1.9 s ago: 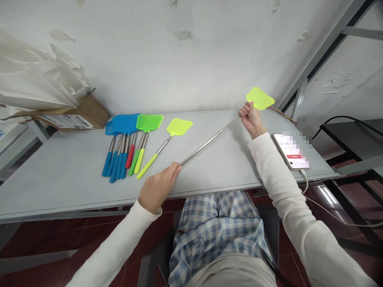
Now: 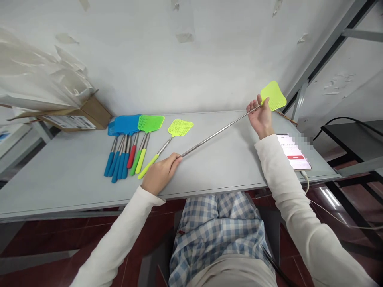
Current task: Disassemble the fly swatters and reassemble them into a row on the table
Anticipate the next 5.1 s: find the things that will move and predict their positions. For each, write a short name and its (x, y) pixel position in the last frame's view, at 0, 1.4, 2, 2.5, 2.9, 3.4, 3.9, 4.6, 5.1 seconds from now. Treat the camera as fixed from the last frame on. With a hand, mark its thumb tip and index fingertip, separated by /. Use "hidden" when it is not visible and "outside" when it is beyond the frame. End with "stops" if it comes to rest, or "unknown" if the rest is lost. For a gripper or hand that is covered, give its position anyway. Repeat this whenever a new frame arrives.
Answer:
neon yellow telescopic fly swatter: (219, 132) (228, 126) (227, 123) (224, 124) (219, 126) (219, 125) (218, 126) (214, 127) (215, 129)
left hand: (180, 160)/(178, 162) (191, 151)/(191, 145) (188, 145)/(188, 148) (186, 146)/(185, 146) (192, 147)/(190, 148) (189, 146)/(187, 146) (191, 147)/(189, 147) (200, 141)/(198, 142) (202, 144)/(198, 145)
right hand: (272, 90)/(257, 96) (265, 102)/(265, 105) (269, 92)/(259, 102) (259, 96)/(252, 107) (239, 107)/(233, 118) (247, 100)/(242, 105) (240, 105)/(233, 110) (214, 120)/(205, 122) (220, 118)/(211, 130)

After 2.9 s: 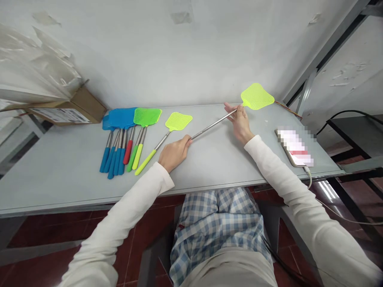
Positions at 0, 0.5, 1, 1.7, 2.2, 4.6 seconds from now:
left hand: (191, 143)/(189, 143) (188, 141)/(186, 141) (189, 142)/(188, 142) (200, 136)/(197, 137) (201, 139)/(198, 140) (161, 155)/(158, 158)
right hand: (241, 99)/(234, 111) (250, 92)/(245, 97) (242, 97)/(235, 102) (214, 114)/(204, 116) (221, 111)/(211, 124) (302, 78)/(294, 81)

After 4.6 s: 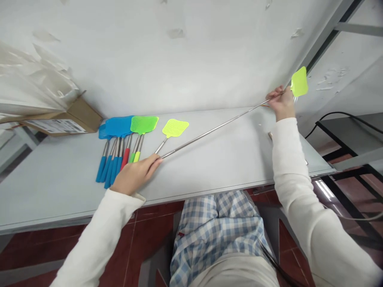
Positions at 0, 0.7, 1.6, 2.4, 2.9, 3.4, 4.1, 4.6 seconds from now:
neon yellow telescopic fly swatter: (220, 126) (223, 119) (206, 131) (206, 131) (210, 128) (211, 120) (217, 126) (216, 128)
left hand: (159, 162)/(156, 164) (152, 154)/(151, 156) (155, 160)/(150, 163) (157, 165)/(152, 168) (176, 157)/(173, 162) (180, 154)/(178, 161) (187, 156)/(184, 162) (195, 151)/(193, 156)
right hand: (290, 84)/(283, 87) (306, 83)/(294, 82) (264, 97)/(254, 106) (264, 90)/(253, 104) (245, 92)/(233, 109) (245, 84)/(239, 91) (252, 83)/(242, 96) (239, 101)/(224, 113)

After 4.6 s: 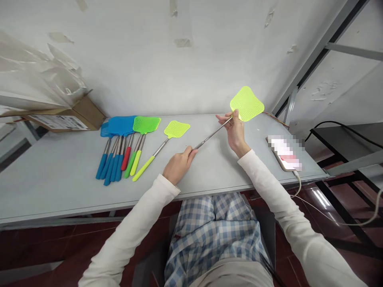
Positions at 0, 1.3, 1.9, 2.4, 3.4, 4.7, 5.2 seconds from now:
neon yellow telescopic fly swatter: (217, 131) (155, 134) (115, 140) (87, 152) (95, 156) (107, 147) (106, 148)
neon yellow telescopic fly swatter: (160, 148) (160, 148) (186, 147) (211, 143) (216, 143) (216, 135) (212, 126)
left hand: (195, 152)/(193, 157) (153, 156)/(149, 151) (118, 158)/(116, 154) (80, 171)/(76, 172) (99, 171)/(98, 168) (116, 156)/(108, 151) (206, 141)/(207, 132)
right hand: (239, 106)/(225, 117) (189, 138)/(186, 148) (175, 148)/(176, 146) (209, 143)/(216, 141) (214, 142)/(217, 142) (213, 137)/(218, 137) (209, 123)/(211, 130)

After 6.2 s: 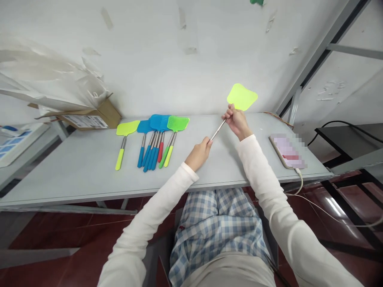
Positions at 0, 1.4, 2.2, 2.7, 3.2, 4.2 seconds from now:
neon yellow telescopic fly swatter: (220, 128) (217, 131) (215, 133) (214, 133) (210, 136) (213, 125)
left hand: (211, 142)/(211, 148) (167, 164)/(168, 165) (173, 161)/(169, 166) (168, 159)/(168, 161) (168, 165)/(167, 168) (192, 139)/(187, 148)
right hand: (230, 97)/(230, 107) (269, 95)/(275, 90) (275, 97)/(270, 98) (275, 99)/(271, 100) (269, 99)/(262, 104) (235, 107)/(226, 111)

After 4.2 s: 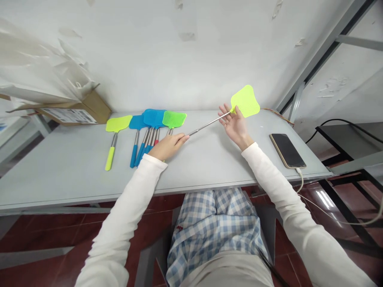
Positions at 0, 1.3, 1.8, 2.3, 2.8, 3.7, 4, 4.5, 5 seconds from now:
neon yellow telescopic fly swatter: (212, 122) (213, 129) (206, 126) (213, 132) (217, 130) (218, 135) (211, 132) stops
left hand: (190, 138)/(184, 147) (207, 135)/(201, 145) (206, 128)/(201, 139) (211, 138)/(210, 146) (208, 142)/(205, 150) (173, 169)/(164, 180) (152, 170)/(150, 173) (149, 166)/(150, 167) (151, 163)/(147, 170)
right hand: (236, 103)/(227, 107) (221, 117)/(208, 120) (210, 142)/(205, 137) (216, 121)/(211, 124) (229, 107)/(227, 111) (273, 92)/(273, 95) (275, 90)/(276, 90) (273, 94)/(269, 97) (273, 93)/(266, 103)

